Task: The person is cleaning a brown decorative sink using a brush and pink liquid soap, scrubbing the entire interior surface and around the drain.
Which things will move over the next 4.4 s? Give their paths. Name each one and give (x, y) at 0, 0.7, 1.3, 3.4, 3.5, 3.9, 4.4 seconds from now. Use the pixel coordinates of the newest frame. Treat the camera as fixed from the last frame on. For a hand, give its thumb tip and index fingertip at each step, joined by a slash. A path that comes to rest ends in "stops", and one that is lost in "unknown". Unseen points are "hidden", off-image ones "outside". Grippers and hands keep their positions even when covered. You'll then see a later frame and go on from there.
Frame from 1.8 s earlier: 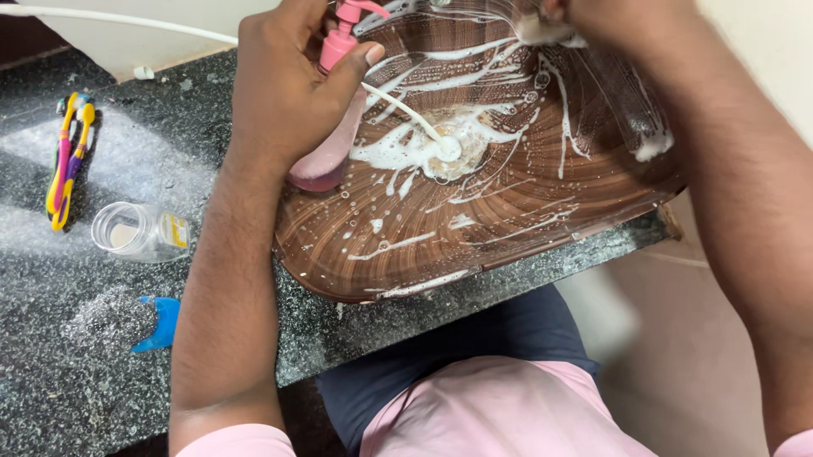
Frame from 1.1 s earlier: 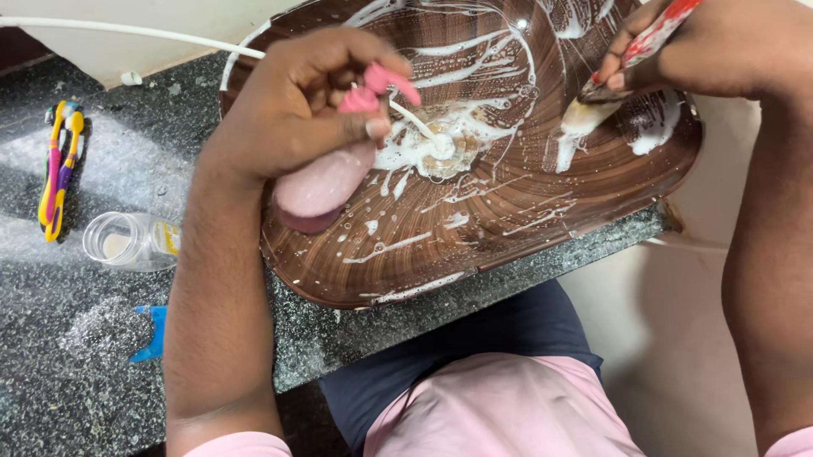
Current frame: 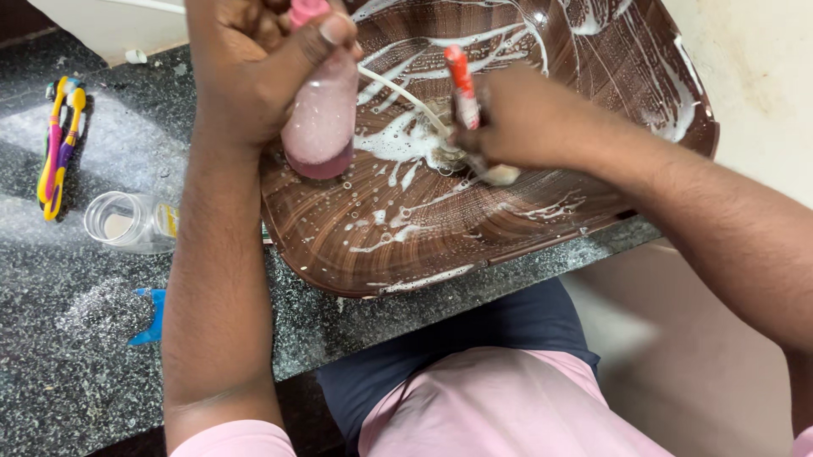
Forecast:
pink soap pump bottle: (320, 91) (280, 67) (107, 108) (190, 164) stops
red-handled brush: (471, 119) (487, 125) (516, 119) (635, 109) (594, 126) (673, 98) (448, 190)
left hand: (338, 28)/(321, 4) outside (106, 63)/(68, 43) (405, 76)/(388, 49) (420, 80)/(396, 52) (401, 83)/(403, 62) (373, 63)/(374, 48)
right hand: (464, 134)/(477, 135) (478, 154)/(489, 154) (509, 142)/(523, 138) (622, 128)/(625, 104) (600, 156)/(607, 123) (638, 102)/(649, 75) (437, 212)/(445, 187)

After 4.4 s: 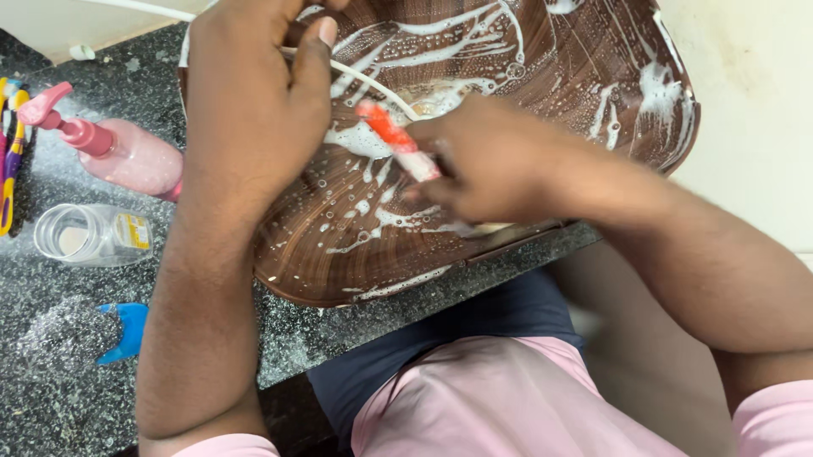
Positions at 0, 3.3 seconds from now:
red-handled brush: (423, 169) (328, 88)
right hand: (412, 194)/(421, 165) (326, 120)/(326, 121)

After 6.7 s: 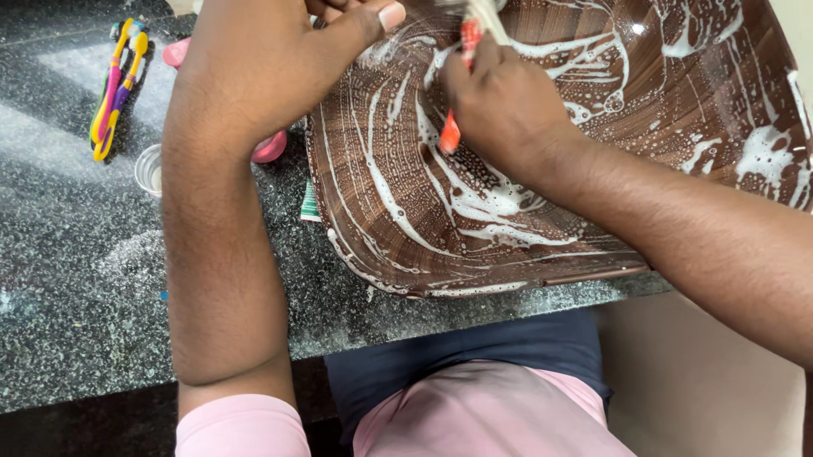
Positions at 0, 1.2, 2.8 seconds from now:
red-handled brush: (466, 61) (415, 127) (445, 94)
right hand: (464, 102)/(454, 86) (443, 126)/(427, 110) (453, 110)/(454, 98)

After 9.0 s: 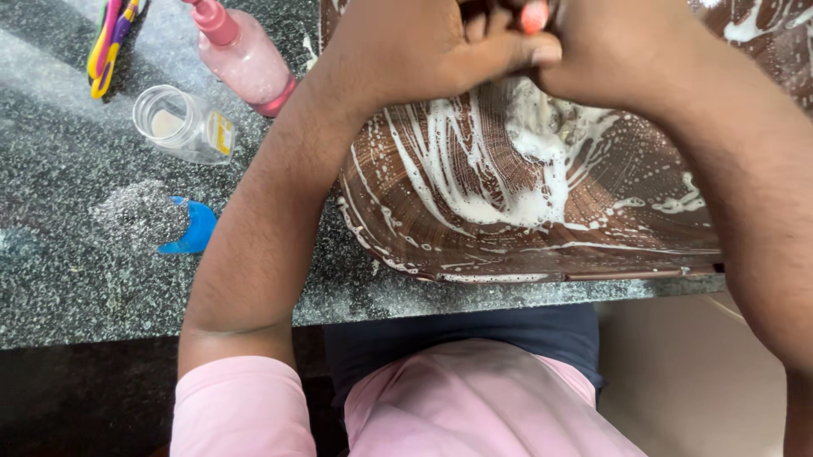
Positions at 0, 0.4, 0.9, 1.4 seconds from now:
red-handled brush: (539, 57) (541, 108) (559, 87) hidden
right hand: (535, 54)/(539, 31) (539, 126)/(564, 103) (554, 112)/(571, 81) unknown

